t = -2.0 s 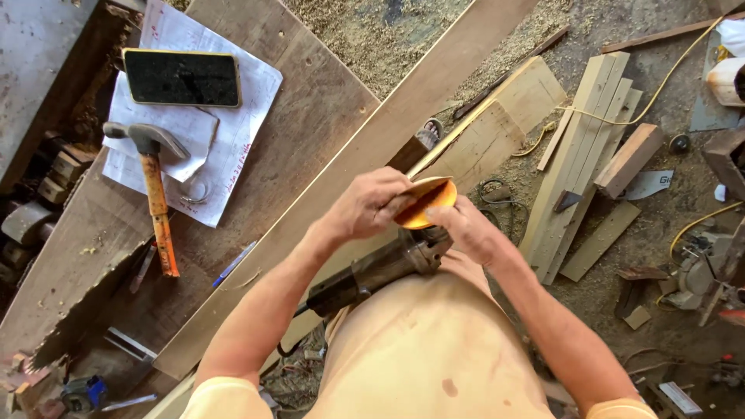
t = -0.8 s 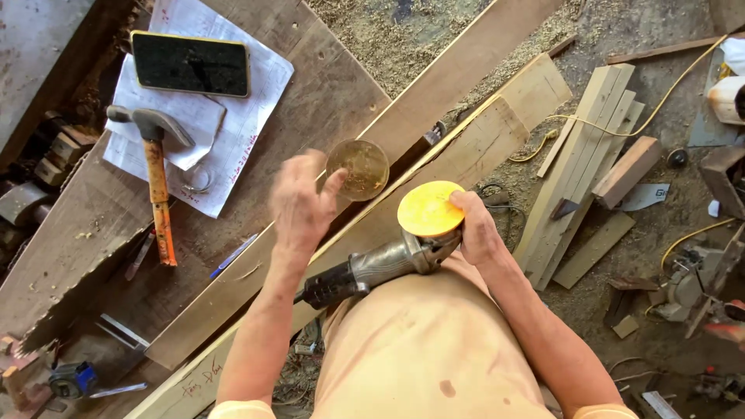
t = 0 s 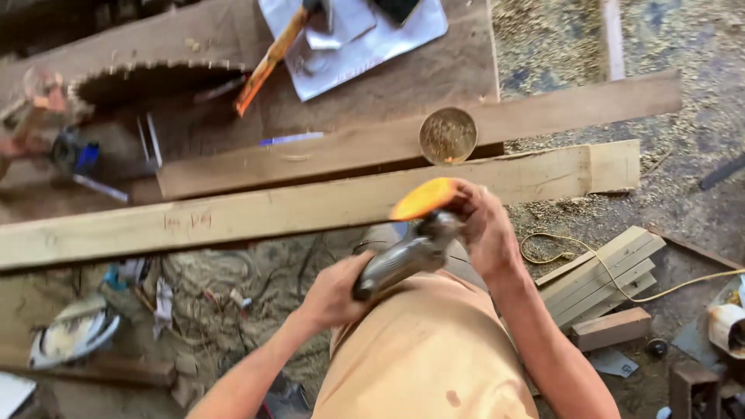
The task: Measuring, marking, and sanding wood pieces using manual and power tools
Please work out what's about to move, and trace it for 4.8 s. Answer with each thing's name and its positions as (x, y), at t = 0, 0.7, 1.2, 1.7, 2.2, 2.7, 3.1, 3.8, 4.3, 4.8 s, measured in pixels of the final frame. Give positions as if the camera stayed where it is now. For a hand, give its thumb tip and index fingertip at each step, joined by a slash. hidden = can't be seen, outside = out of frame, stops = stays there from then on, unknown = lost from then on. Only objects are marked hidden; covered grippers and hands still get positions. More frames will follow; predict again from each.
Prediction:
angle grinder with orange pad: (407, 253) (563, 277) (584, 329) (560, 324) (546, 323) (451, 274) (448, 263) (442, 252) (443, 245) (438, 243)
worn tan sanding disc: (448, 136) (448, 136) (449, 136) (422, 169) (407, 205) (411, 205) (411, 205) (409, 201) (403, 202) (400, 201)
left hand: (381, 301)/(376, 254) (476, 285)/(462, 227) (417, 155)/(434, 143) (399, 183)/(405, 176) (389, 238)/(385, 227) (391, 228)/(411, 191) (390, 210)/(412, 192) (393, 203)/(413, 184) stops
right hand: (479, 191)/(449, 182) (558, 269)/(582, 254) (539, 315)/(575, 310) (517, 319)/(533, 319) (497, 319)/(530, 321) (429, 301)/(458, 279) (428, 290)/(455, 274) (425, 283)/(452, 263) (423, 273)/(451, 256) (417, 272)/(447, 253)

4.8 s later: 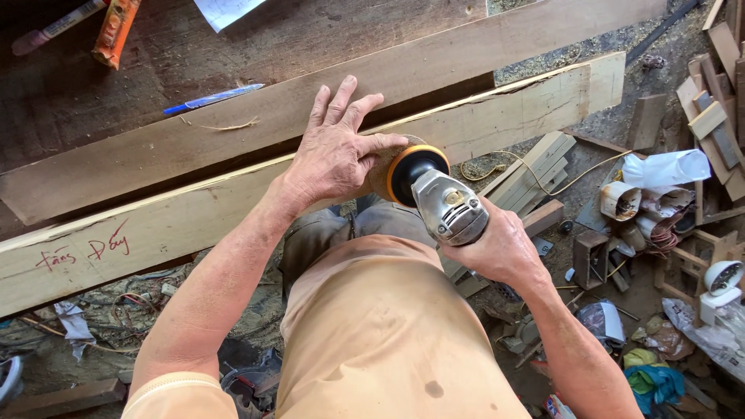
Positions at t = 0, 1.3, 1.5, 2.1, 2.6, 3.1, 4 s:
angle grinder with orange pad: (449, 209) (462, 215) (524, 220) (427, 207) (367, 210) (335, 181) (390, 155)
worn tan sanding disc: (387, 164) (404, 155) (409, 162) hidden hidden hidden hidden
left hand: (380, 163)/(401, 141) (380, 156)/(406, 137) (379, 162)/(413, 134) (460, 286)/(473, 247) (425, 276)/(429, 220) (400, 251)/(405, 205) (444, 226)/(454, 196)
right hand: (435, 250)/(459, 218) (455, 252)/(466, 220) (496, 249)/(508, 239) (403, 249)/(435, 220) (340, 264)/(368, 230) (309, 229)/(334, 199) (364, 189)/(375, 172)

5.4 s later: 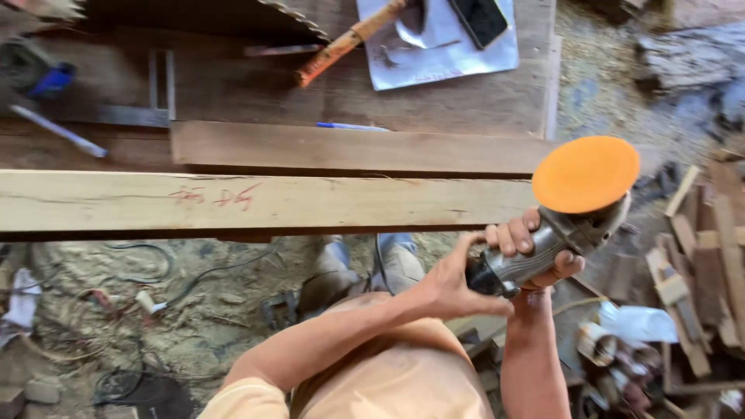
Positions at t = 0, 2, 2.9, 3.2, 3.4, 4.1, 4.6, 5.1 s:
left hand: (508, 314)/(488, 234) outside outside/(394, 408) outside outside outside outside outside
right hand: (569, 259)/(536, 227) (376, 302)/(366, 295) unknown

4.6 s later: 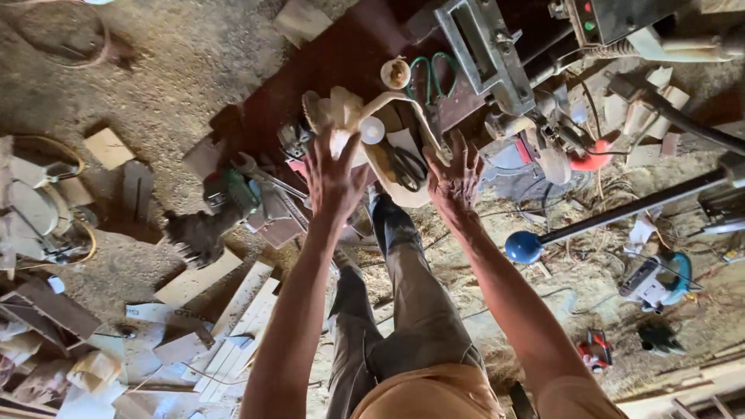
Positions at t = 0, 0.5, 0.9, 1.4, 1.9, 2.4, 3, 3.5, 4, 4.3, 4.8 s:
dark red sanding disc: hidden hidden hidden (437, 143) (428, 162) (421, 165) stops
small white glue bottle: (371, 129) (371, 129) (382, 124) (386, 134) (393, 196) (399, 198) (398, 200) (394, 202) (400, 211) (398, 214) (401, 220)
left hand: (365, 163)/(358, 138) (374, 140)/(372, 110) (373, 129)/(370, 103) (387, 148)/(377, 116) (399, 206)/(407, 177) (407, 209)/(415, 166) (407, 208)/(417, 175) (403, 208)/(413, 171) (405, 218)/(412, 192) (401, 220)/(407, 198) (402, 228)/(411, 205)
right hand: (434, 159)/(428, 147) (439, 160)/(433, 148) (435, 159)/(434, 151) (437, 159)/(441, 168) (430, 182)/(432, 190) (418, 186)/(416, 167) (412, 186)/(415, 151) (419, 180)/(413, 153) (422, 179)/(417, 151) (426, 179)/(419, 151) (432, 177)/(419, 153)

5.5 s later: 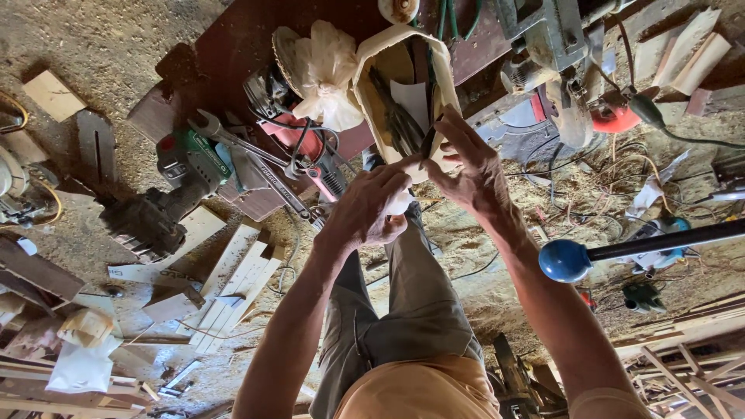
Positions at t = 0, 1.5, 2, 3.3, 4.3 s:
dark red sanding disc: (431, 140) outside outside outside outside
small white glue bottle: (399, 204) outside outside outside outside
left hand: (397, 215)/(409, 192) outside outside outside outside
right hand: (429, 154)/(436, 124) outside outside outside outside

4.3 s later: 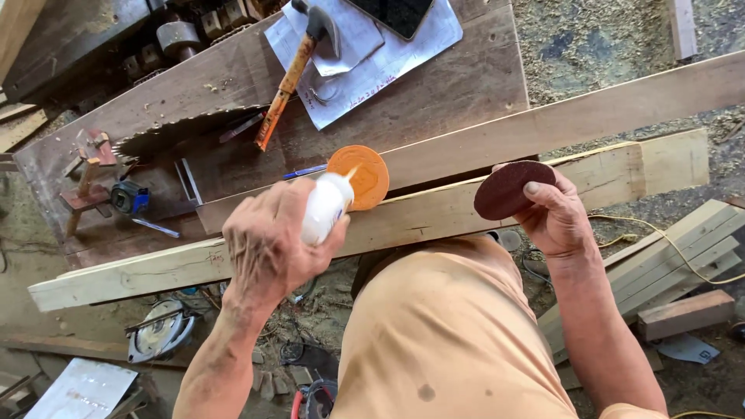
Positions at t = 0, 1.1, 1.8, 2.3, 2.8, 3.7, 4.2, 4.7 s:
dark red sanding disc: (513, 191) (513, 189) (507, 185) (501, 181) (494, 179) (480, 208) (352, 226) (354, 175)
small white glue bottle: (326, 206) (346, 224) (330, 229) (293, 212) (308, 201) (216, 163) (197, 165) (197, 165)
left hand: (348, 218)/(313, 187) (370, 232)/(342, 198) (350, 235)/(325, 204) (315, 215)/(288, 187) (320, 209)/(302, 190) (232, 175)/(202, 155) (327, 224)/(329, 224) (324, 167)/(325, 179)
right hand: (525, 187)/(528, 174) (524, 184)/(527, 171) (522, 183)/(525, 171) (514, 178)/(516, 167) (506, 174)/(507, 162) (496, 210)/(506, 191) (358, 225)/(369, 201) (367, 162)/(380, 145)

